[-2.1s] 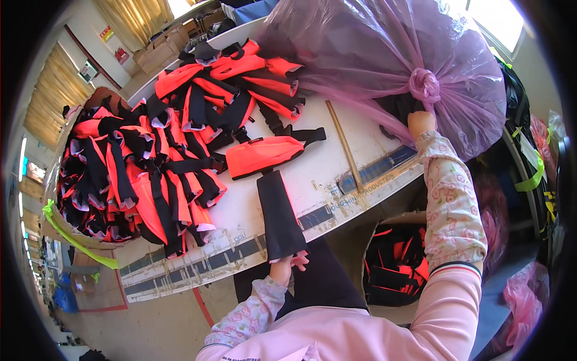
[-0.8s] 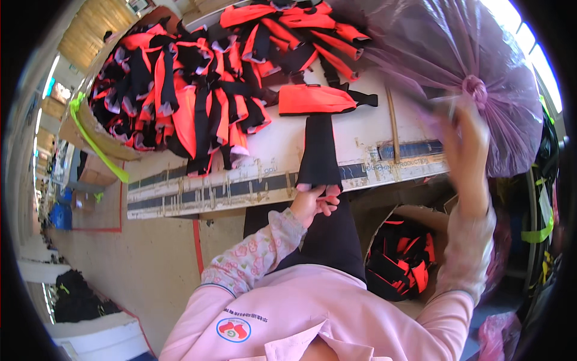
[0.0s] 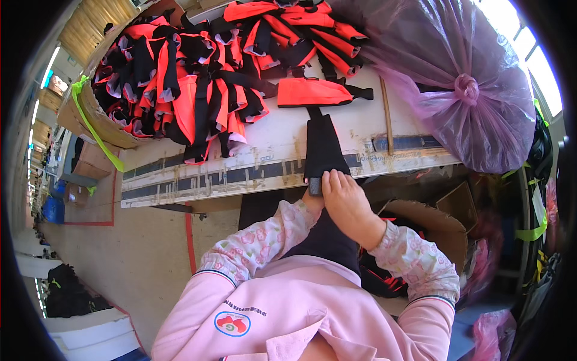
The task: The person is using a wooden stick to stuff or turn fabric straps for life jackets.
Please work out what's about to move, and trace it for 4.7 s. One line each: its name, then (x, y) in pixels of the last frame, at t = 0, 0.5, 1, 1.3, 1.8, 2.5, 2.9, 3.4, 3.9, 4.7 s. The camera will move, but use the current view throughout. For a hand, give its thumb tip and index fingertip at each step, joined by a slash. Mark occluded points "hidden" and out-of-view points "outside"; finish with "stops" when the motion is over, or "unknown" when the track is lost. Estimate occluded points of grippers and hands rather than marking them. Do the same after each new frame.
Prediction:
black and orange fabric strap sleeve: (324, 146) (323, 151) (320, 159) (318, 154) (315, 163) (303, 154) (305, 150) (307, 152) (295, 164) (441, 282)
black and orange zippered strap sleeve with buckle: (313, 92) (313, 92) (313, 92) (313, 92) (313, 92) (313, 92) (313, 92) (313, 92) (313, 92) (328, 118)
left hand: (330, 185)/(334, 180) (332, 189)/(337, 188) (327, 200)/(328, 189) (324, 194)/(327, 192) (315, 195)/(319, 202) (305, 192)/(311, 194) (311, 187)/(311, 182) (299, 183)/(306, 188) (300, 192)/(300, 193) (326, 137)/(324, 111)
right hand: (332, 196)/(328, 177) (332, 199)/(332, 188) (323, 209)/(323, 204) (316, 190)/(314, 184) (310, 206)/(313, 210) (303, 204)/(297, 198) (312, 193)/(305, 177) (308, 195)/(306, 180) (282, 150)/(290, 122) (457, 281)/(468, 267)

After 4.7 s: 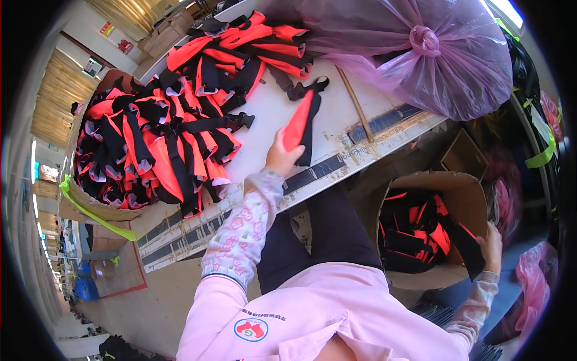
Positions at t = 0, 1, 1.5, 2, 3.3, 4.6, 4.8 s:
black and orange zippered strap sleeve with buckle: (300, 128) (298, 171) (299, 172) (298, 175) (293, 174) (304, 169) (304, 167)
wooden stick: (355, 103) (355, 103) (355, 103) (355, 103) (355, 103) (356, 113) (346, 200)
left hand: (303, 149)/(292, 125) (292, 203)/(306, 201) (301, 201)/(314, 200) (303, 206)/(313, 201) (307, 200)/(312, 193) (317, 196)/(328, 194) (320, 195)/(331, 192)
right hand: (482, 241)/(490, 223) (321, 200)/(316, 185) (323, 204)/(316, 186) (323, 209)/(316, 189) (319, 204)/(307, 185) (382, 142)/(378, 138) (401, 232)/(396, 227)

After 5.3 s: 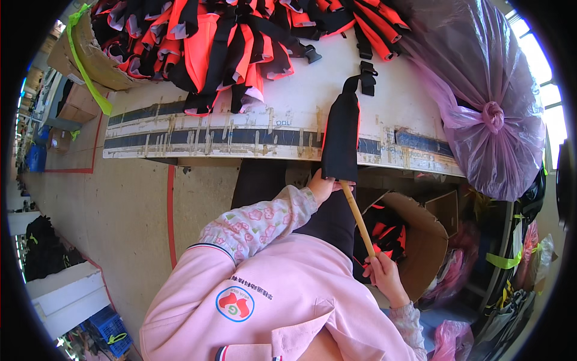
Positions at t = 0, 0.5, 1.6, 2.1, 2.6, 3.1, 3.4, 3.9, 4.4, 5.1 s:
black and orange zippered strap sleeve with buckle: (342, 137) (332, 134) (331, 134) (329, 131) (328, 133) (339, 138) (339, 134) (316, 93) (329, 115) (317, 122)
wooden stick: (359, 219) (342, 183) (341, 193) (336, 181) (342, 181) (335, 186) (333, 181) (378, 147) (398, 112) (398, 112)
large pink plastic bag: (476, 95) (476, 95) (476, 95) (476, 95) (476, 95) (476, 95) (476, 95) (476, 95) (480, 88) (470, 80)
left hand: (337, 168)/(347, 172) (339, 179)/(347, 178) (336, 170)/(342, 170) (334, 166)/(342, 168) (333, 169)/(339, 176) (332, 172)/(339, 173) (337, 170)/(343, 174) (316, 129)/(325, 136) (323, 150)/(331, 158) (320, 156)/(326, 167)
right hand: (374, 259)/(370, 263) (344, 189)/(338, 196) (343, 214)/(335, 222) (337, 193)/(331, 199) (347, 187)/(345, 194) (338, 190)/(331, 194) (334, 184)/(329, 186) (393, 194)/(396, 194) (446, 95)/(447, 95) (461, 62)/(462, 53)

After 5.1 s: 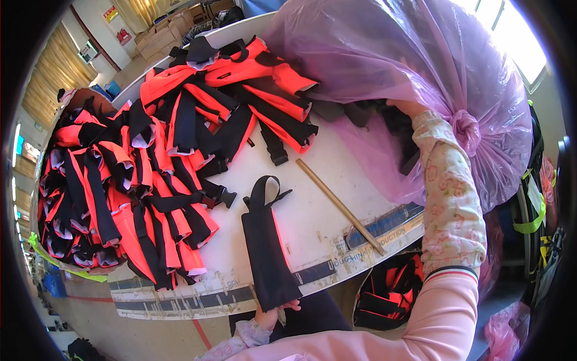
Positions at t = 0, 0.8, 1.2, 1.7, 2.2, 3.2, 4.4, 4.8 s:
black and orange zippered strap sleeve with buckle: (269, 257) (270, 256) (275, 248) (278, 250) (268, 241) (295, 259) (280, 271) (276, 261)
gray foam insert: hidden hidden (401, 142) (394, 129) (306, 345) hidden hidden hidden
stack of gray foam inserts: (397, 126) (394, 150) (387, 164) (380, 177) stops
large pink plastic bag: (419, 90) (430, 91) (439, 110) stops
left hand: (281, 293)/(294, 295) (282, 291)/(292, 292) (283, 283)/(297, 286) (283, 283)/(298, 284) (285, 275)/(300, 270) (308, 296)/(312, 285) (293, 300)/(302, 293) (292, 290)/(299, 287)
right hand: (399, 82)/(395, 69) (406, 148)/(401, 133) (375, 186)/(373, 169) (406, 142)/(406, 124) outside (304, 306)/(306, 303) (295, 318)/(291, 315) (297, 305)/(279, 294)

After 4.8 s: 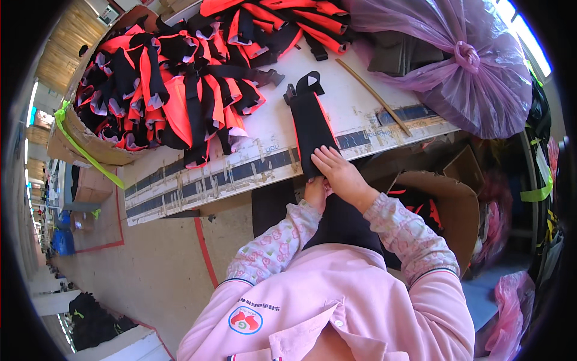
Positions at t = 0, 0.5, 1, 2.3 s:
black and orange zippered strap sleeve with buckle: (313, 131) (315, 132) (308, 137) (351, 147)
left hand: (324, 171)/(330, 170) (308, 171)/(319, 173) (320, 176)/(323, 181) (306, 136)/(333, 126)
right hand: (331, 177)/(317, 156) (325, 183)/(319, 161) (303, 151)/(309, 123) (389, 179)/(387, 165)

